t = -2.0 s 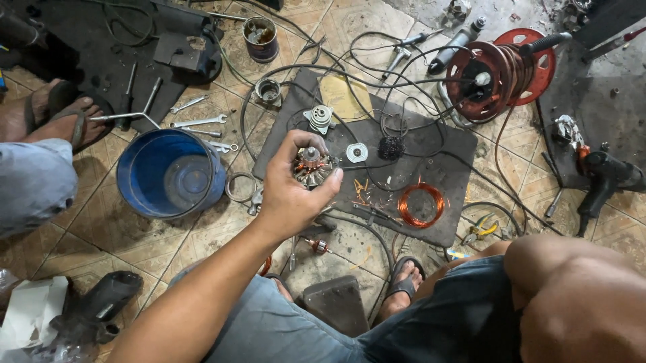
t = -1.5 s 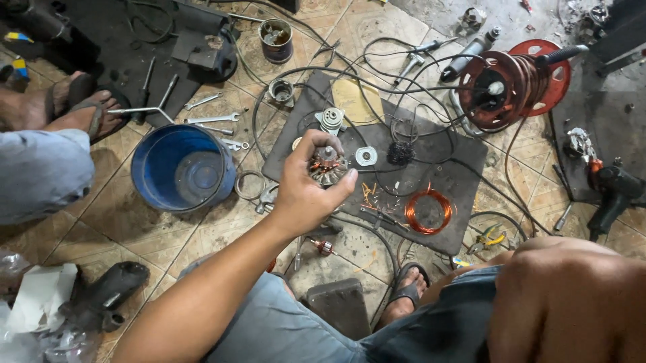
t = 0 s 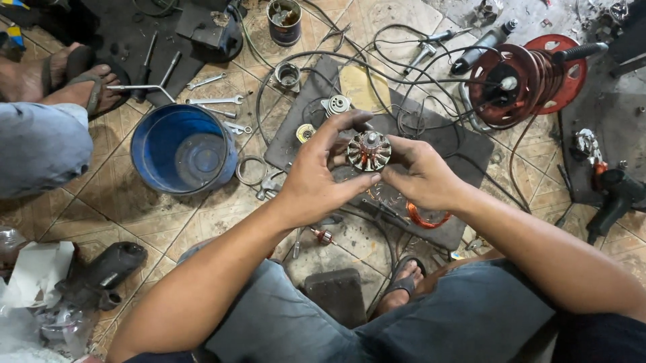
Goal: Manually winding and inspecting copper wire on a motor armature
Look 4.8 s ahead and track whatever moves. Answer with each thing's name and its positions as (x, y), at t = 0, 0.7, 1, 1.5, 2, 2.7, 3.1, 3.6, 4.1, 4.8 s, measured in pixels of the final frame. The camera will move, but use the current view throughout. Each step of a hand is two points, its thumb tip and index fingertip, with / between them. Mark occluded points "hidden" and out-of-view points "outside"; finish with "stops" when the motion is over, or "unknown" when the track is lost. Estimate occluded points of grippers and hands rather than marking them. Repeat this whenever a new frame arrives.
motor armature with copper windings: (368, 151) (377, 154) (376, 155) (375, 162) (373, 159) (353, 150) (359, 147) (362, 156) (359, 150) (369, 161)
left hand: (378, 177)/(368, 114) (379, 181)/(380, 133) (378, 183)/(379, 136) (378, 190)/(380, 144) (374, 188)/(374, 143) (368, 170)/(359, 120) (374, 173)/(366, 125) (363, 183)/(360, 137) (367, 175)/(362, 129) (367, 186)/(376, 138)
right hand: (375, 170)/(364, 160) (380, 164)/(371, 165) (383, 166)/(370, 165) (384, 175)/(372, 174) (379, 180)/(374, 181) (511, 212)/(527, 196) (476, 178)/(484, 156) (378, 170)/(365, 127) (377, 160)/(373, 153) (394, 167)/(391, 162)

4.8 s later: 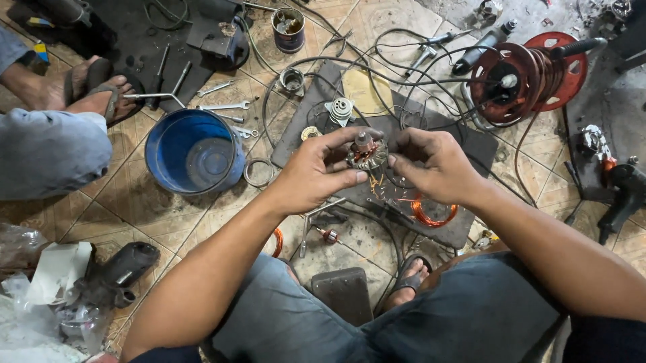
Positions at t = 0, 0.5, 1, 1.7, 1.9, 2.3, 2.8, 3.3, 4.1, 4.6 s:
motor armature with copper windings: (367, 153) (367, 159) (360, 157) (360, 160) (357, 148) (366, 148) (379, 161) (377, 170) (356, 150) (369, 158)
thin dark copper wire strand: (396, 182) (395, 182) (386, 166) (382, 174) (384, 172) (395, 182) (400, 151) (398, 190) (383, 181) (408, 144)
left hand: (366, 177)/(373, 131) (363, 180)/(374, 135) (368, 186)/(365, 139) (374, 181)/(366, 145) (370, 168)/(358, 131) (373, 172)/(368, 127) (374, 180)/(385, 137) (377, 189)/(387, 146) (371, 172)/(361, 129) (363, 179)/(368, 136)
right hand: (392, 159)/(389, 155) (397, 150)/(396, 146) (394, 162)/(388, 156) (388, 173)/(382, 168) (390, 172)/(386, 169) (404, 139)/(399, 132) (397, 157)/(392, 143) (402, 153)/(401, 152) (399, 185)/(392, 178) (415, 133)/(414, 122)

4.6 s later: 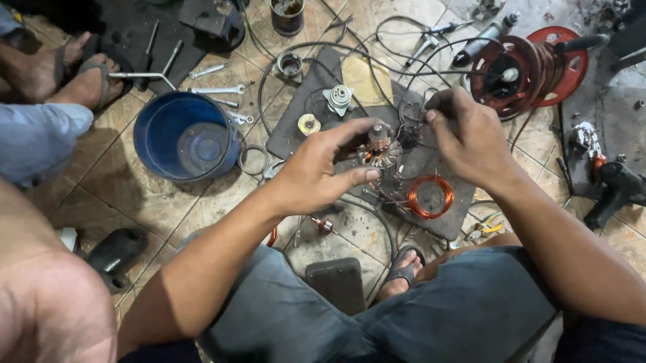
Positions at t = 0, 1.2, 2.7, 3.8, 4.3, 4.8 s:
motor armature with copper windings: (378, 150) (372, 148) (386, 162) (385, 161) (379, 146) (387, 154)
thin dark copper wire strand: (414, 136) (399, 177) (411, 164) hidden hidden hidden
left hand: (371, 172)/(378, 127) (384, 176)/(379, 128) (388, 186)/(395, 139) (388, 184)/(393, 134) (385, 169)/(378, 121) (395, 194)/(390, 120)
right hand: (422, 126)/(421, 114) (413, 185)/(407, 186) (423, 158)/(419, 155) (399, 171)/(383, 139) (388, 174)/(384, 150) (405, 181)/(391, 158)

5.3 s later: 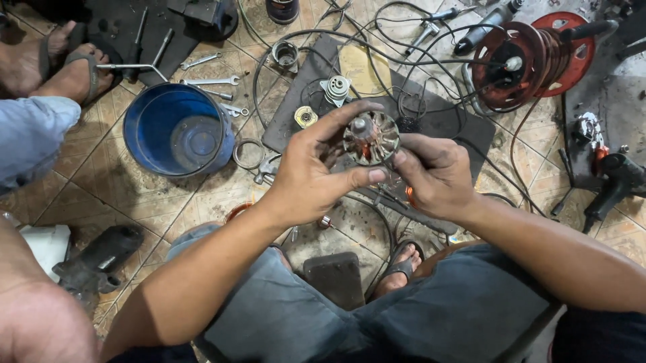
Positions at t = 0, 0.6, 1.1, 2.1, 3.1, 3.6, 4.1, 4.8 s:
motor armature with copper windings: (370, 138) (299, 83) (242, 56) (344, 106) (351, 115) (353, 121) (349, 117) (352, 122)
thin dark copper wire strand: hidden (363, 145) (380, 145) hidden hidden hidden hidden hidden
left hand: (384, 175)/(377, 106) (330, 118)/(305, 67) (276, 100)/(250, 48) (361, 139)/(344, 79) (367, 144)/(354, 88) (362, 147)/(353, 91) stops
right hand: (397, 153)/(387, 143) (397, 139)/(399, 150) (417, 133)/(426, 147) (375, 128)/(373, 116) (369, 142)/(360, 133) (370, 144)/(360, 141) (374, 149)/(366, 139) (381, 151)/(368, 141)

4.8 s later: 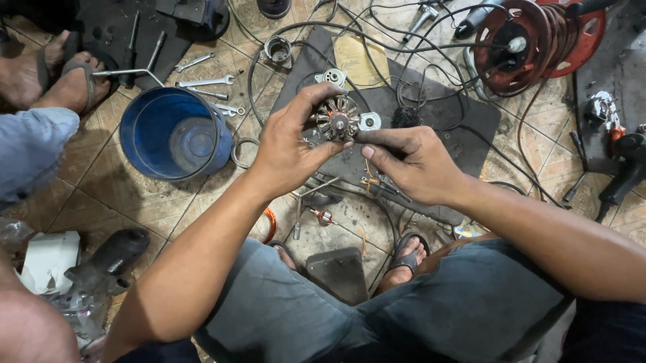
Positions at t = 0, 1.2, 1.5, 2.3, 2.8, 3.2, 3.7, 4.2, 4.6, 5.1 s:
motor armature with copper windings: (337, 118) (444, 119) (469, 127) (418, 111) (410, 107) (420, 109) (423, 111) (421, 112) (422, 114) (421, 117)
left hand: (350, 140)/(339, 89) (442, 146)/(459, 96) (469, 151)/(478, 113) (418, 127)/(432, 102) (413, 119)/(426, 98) (425, 125)/(439, 102) (426, 128)/(441, 104) (426, 128)/(440, 105) (430, 133)/(443, 110) (425, 137)/(441, 115)
right hand: (369, 146)/(356, 136) (472, 139)/(467, 131) (491, 146)/(487, 138) (436, 124)/(434, 121) (426, 121)/(423, 118) (436, 125)/(432, 122) (440, 127)/(437, 123) (440, 127)/(438, 127) (442, 126)/(440, 126) (445, 125)/(442, 119)

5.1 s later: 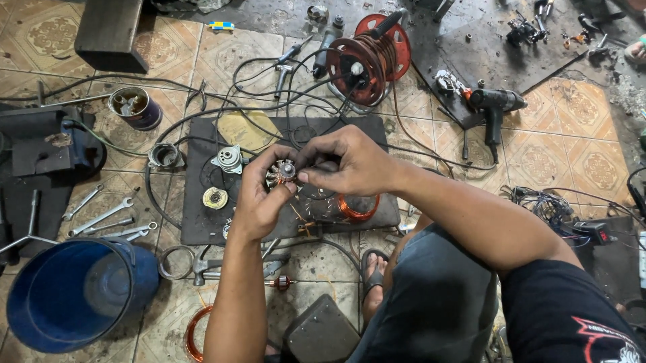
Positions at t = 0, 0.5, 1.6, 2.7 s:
left hand: (296, 188)/(302, 162) (295, 190)/(304, 168) (294, 192)/(304, 169) (289, 198)/(300, 176)

